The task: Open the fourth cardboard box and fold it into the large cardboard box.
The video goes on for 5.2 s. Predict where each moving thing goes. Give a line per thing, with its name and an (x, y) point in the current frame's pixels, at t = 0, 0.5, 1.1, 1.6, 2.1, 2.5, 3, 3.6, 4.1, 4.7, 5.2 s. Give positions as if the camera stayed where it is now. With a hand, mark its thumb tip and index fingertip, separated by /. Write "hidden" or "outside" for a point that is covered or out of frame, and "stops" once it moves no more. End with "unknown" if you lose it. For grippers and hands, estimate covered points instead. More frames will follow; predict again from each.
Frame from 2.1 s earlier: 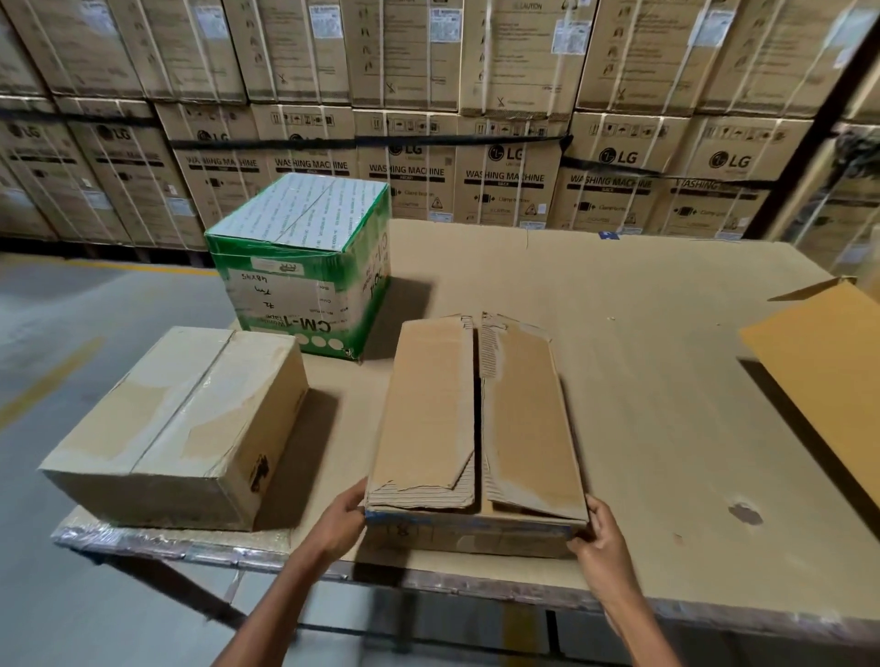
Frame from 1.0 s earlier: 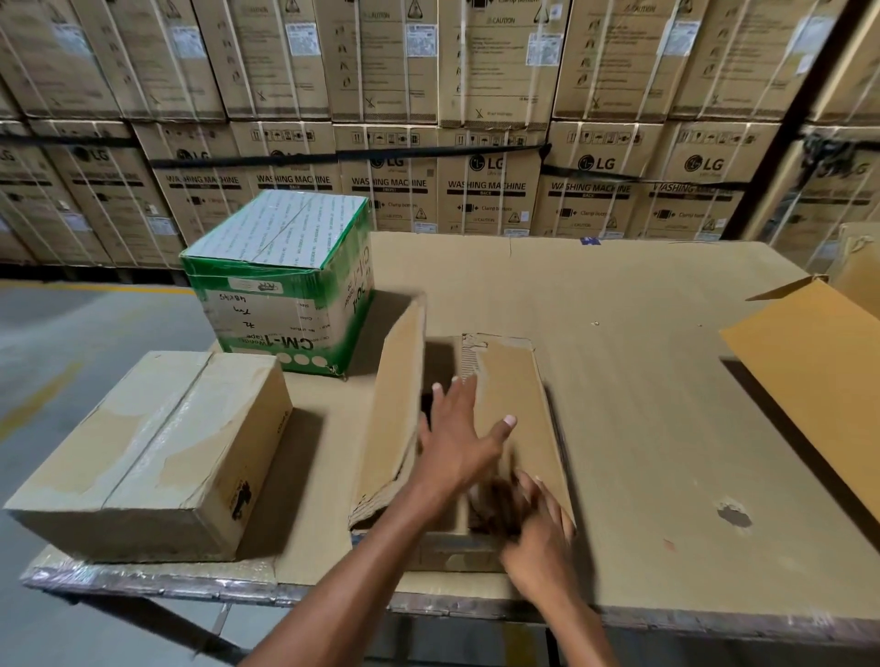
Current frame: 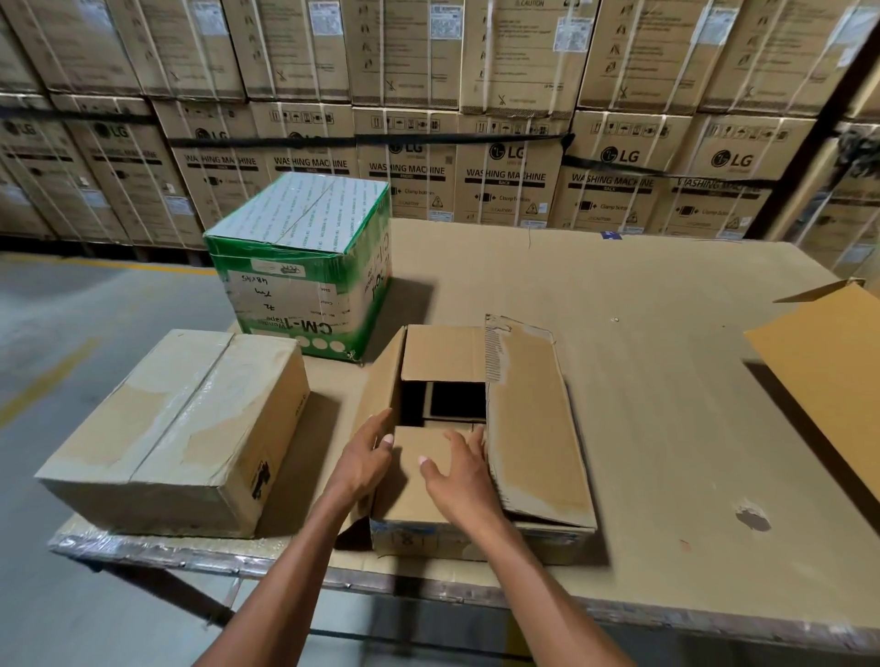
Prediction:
left hand: (392, 437)/(391, 407) (386, 436)/(390, 408) (401, 431)/(396, 410) (450, 403)/(444, 404) (442, 550)/(453, 481) (450, 563)/(443, 526) (472, 424)/(457, 389) (439, 348)/(436, 301) (435, 347)/(433, 327) (348, 414)/(326, 398) (343, 399)/(341, 364)
right hand: (421, 455)/(444, 425) (578, 405)/(598, 383) (587, 447)/(583, 431) (592, 449)/(587, 436) (572, 459)/(593, 439) (506, 570)/(502, 524) (504, 554)/(509, 527) (501, 560)/(505, 523) (502, 549)/(510, 529) (514, 572)/(510, 508) (615, 453)/(591, 434)

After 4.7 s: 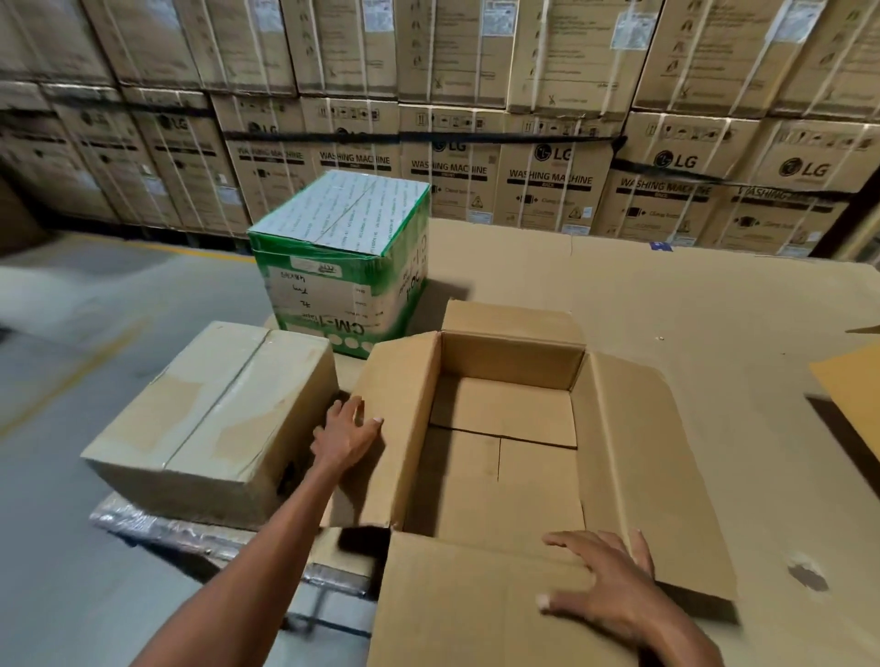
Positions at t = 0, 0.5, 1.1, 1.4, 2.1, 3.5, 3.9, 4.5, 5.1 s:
shallow brown cardboard box: (502, 457) (511, 460) (509, 459) (513, 462) (509, 469) outside outside hidden outside
left hand: (377, 418)/(357, 400) (374, 407)/(375, 370) (410, 416)/(421, 369) (396, 420)/(419, 364) (395, 413)/(418, 354) outside unknown
right hand: (539, 613)/(538, 538) (658, 492)/(632, 467) (704, 482)/(681, 444) (686, 451)/(654, 404) (678, 483)/(643, 423) unknown

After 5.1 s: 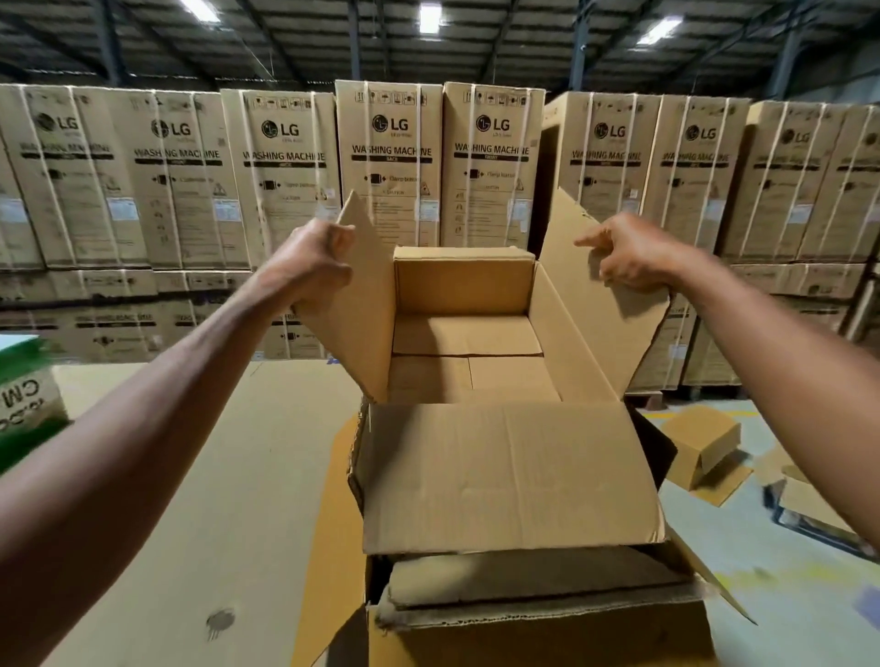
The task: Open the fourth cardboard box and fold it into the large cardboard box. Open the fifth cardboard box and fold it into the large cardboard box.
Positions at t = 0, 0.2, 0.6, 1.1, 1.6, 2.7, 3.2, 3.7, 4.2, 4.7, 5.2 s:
shallow brown cardboard box: (473, 358) (482, 402) (490, 445) (479, 448) (478, 491) (478, 494) (482, 493) (480, 497) (480, 497) hidden hidden
left hand: (340, 276)/(348, 224) (369, 323)/(376, 278) (382, 376)/(390, 330) (394, 391)/(394, 348) (396, 454)/(407, 413) (395, 466)/(396, 462) (435, 453)/(430, 429) (355, 517)/(350, 492) outside outside outside
right hand: (605, 276)/(579, 239) (604, 319)/(577, 285) (604, 354)/(576, 328) (584, 380)/(555, 352) (571, 437)/(549, 408) (597, 461)/(589, 455) (551, 445)/(546, 426) (492, 456)/(478, 430) (238, 635)/(223, 612) outside outside

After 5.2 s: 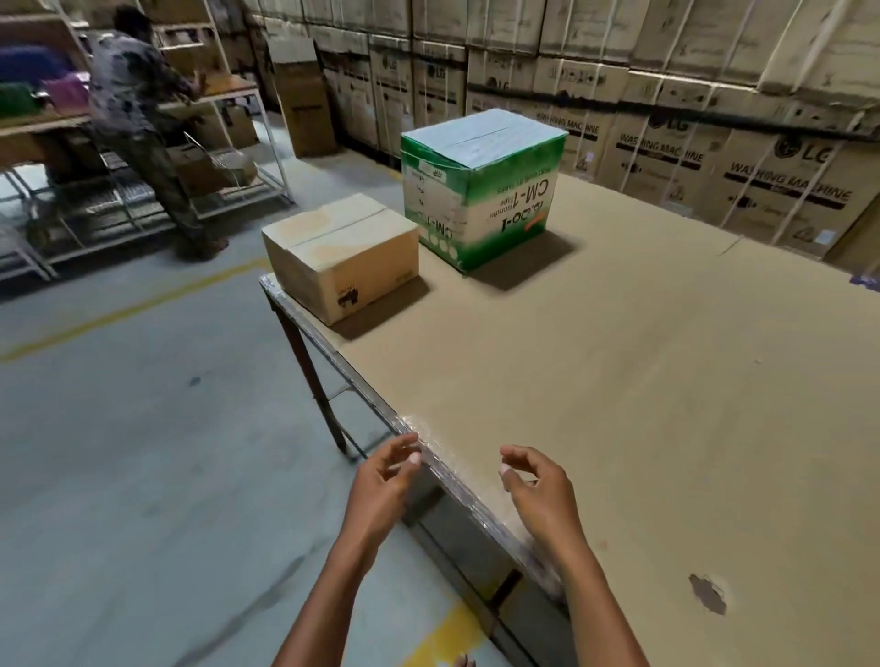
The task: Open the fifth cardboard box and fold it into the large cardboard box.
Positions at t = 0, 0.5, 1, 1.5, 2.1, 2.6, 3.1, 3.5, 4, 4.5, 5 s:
green and white taped cardboard box: (481, 188) (481, 188) (481, 188) (468, 184) (483, 169) (528, 169) (558, 197) (580, 242) (567, 234) (580, 216) (590, 283)
left hand: (418, 454)/(420, 433) (420, 323)/(427, 322) (414, 150)/(420, 153) (429, 134)/(416, 151) (443, 132)/(432, 125) (460, 172)/(453, 138) (488, 188)/(489, 155) (495, 254)/(502, 209) (500, 146)/(518, 181) (531, 188)/(545, 168) (491, 326)/(502, 284)
right hand: (503, 470)/(498, 452) (465, 349)/(463, 336) (458, 311)/(460, 301) (478, 282)/(478, 276) (501, 171)/(523, 198) (525, 219)/(540, 220) (565, 287)/(616, 270) (579, 293)/(631, 307) (714, 250)/(683, 249) (664, 231)/(677, 231) (590, 388)/(640, 400)

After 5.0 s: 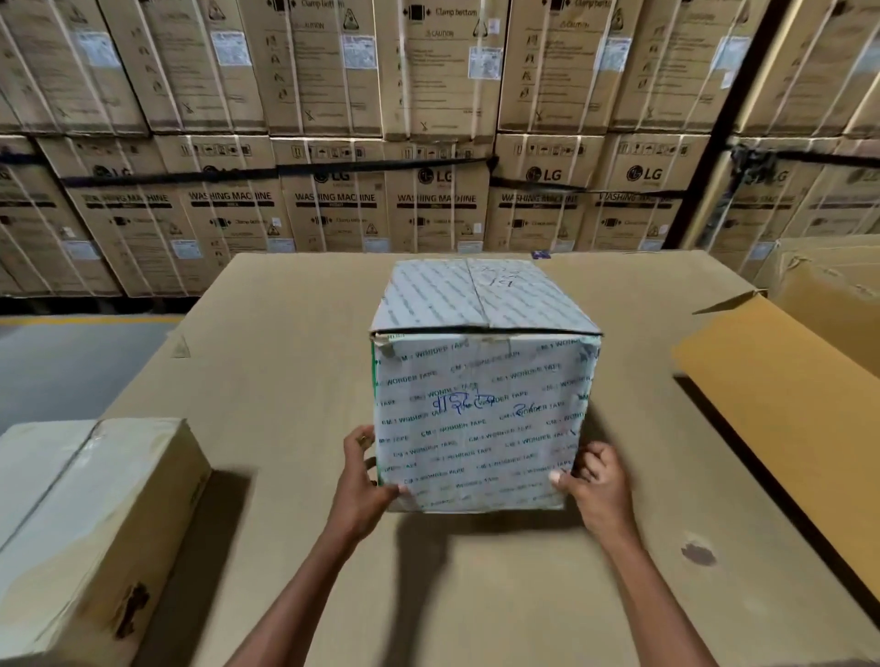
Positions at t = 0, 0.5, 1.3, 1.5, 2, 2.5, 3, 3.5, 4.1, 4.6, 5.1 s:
green and white taped cardboard box: (483, 382) (488, 404) (488, 404) (488, 404) (485, 405) stops
left hand: (408, 489)/(379, 431) (358, 495)/(365, 444) (506, 453)/(509, 420) (497, 437)/(503, 411) (468, 420)/(473, 417) (290, 374)/(257, 311) (382, 403)/(373, 390) (383, 409)/(375, 390) (384, 415)/(374, 392) (450, 367)/(441, 339) (452, 314)/(444, 316)
right hand: (544, 477)/(579, 454) (581, 496)/(610, 462) (534, 468)/(521, 444) (527, 468)/(515, 442) (519, 456)/(508, 433) (519, 450)/(508, 429) (451, 407)/(444, 386) (417, 350)/(459, 325) (582, 385)/(574, 349) (587, 382)/(579, 349) (582, 377)/(570, 352)

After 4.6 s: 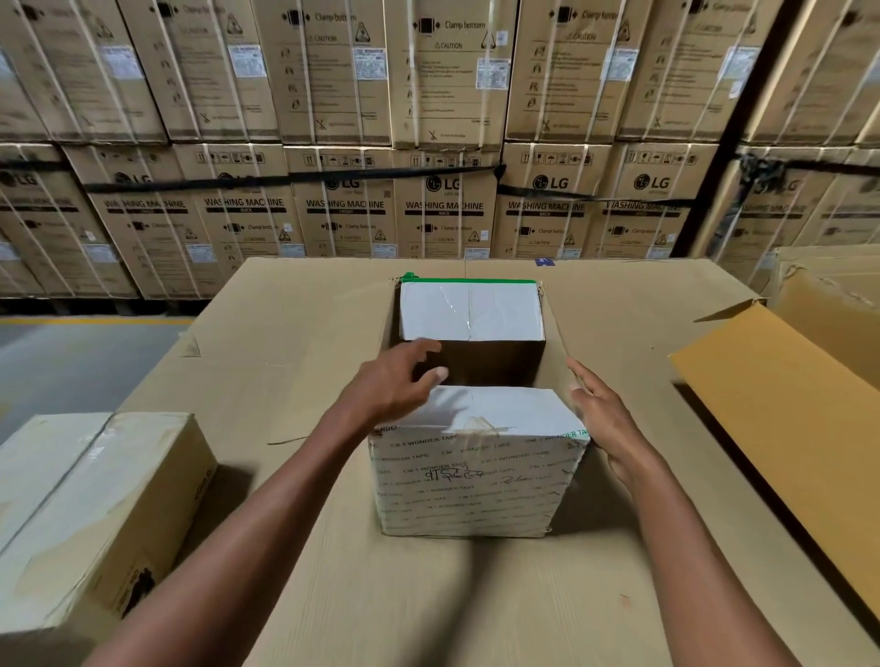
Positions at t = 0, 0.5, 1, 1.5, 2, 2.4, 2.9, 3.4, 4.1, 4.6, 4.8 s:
left hand: (443, 368)/(436, 342) (446, 318)/(439, 320) (439, 472)/(445, 424) (444, 452)/(431, 444) (462, 413)/(460, 397) (484, 363)/(470, 301) (459, 319)/(443, 285) (456, 296)/(446, 272) (318, 382)/(316, 342) (312, 338)/(324, 304) (312, 342)/(324, 305)
right hand: (576, 386)/(570, 354) (571, 381)/(560, 356) (578, 398)/(563, 399) (498, 454)/(515, 449) (501, 480)/(519, 472) (497, 481)/(516, 472) (499, 489)/(518, 478) (499, 484)/(518, 474) (603, 379)/(587, 363) (617, 401)/(604, 373) (641, 375)/(630, 352)

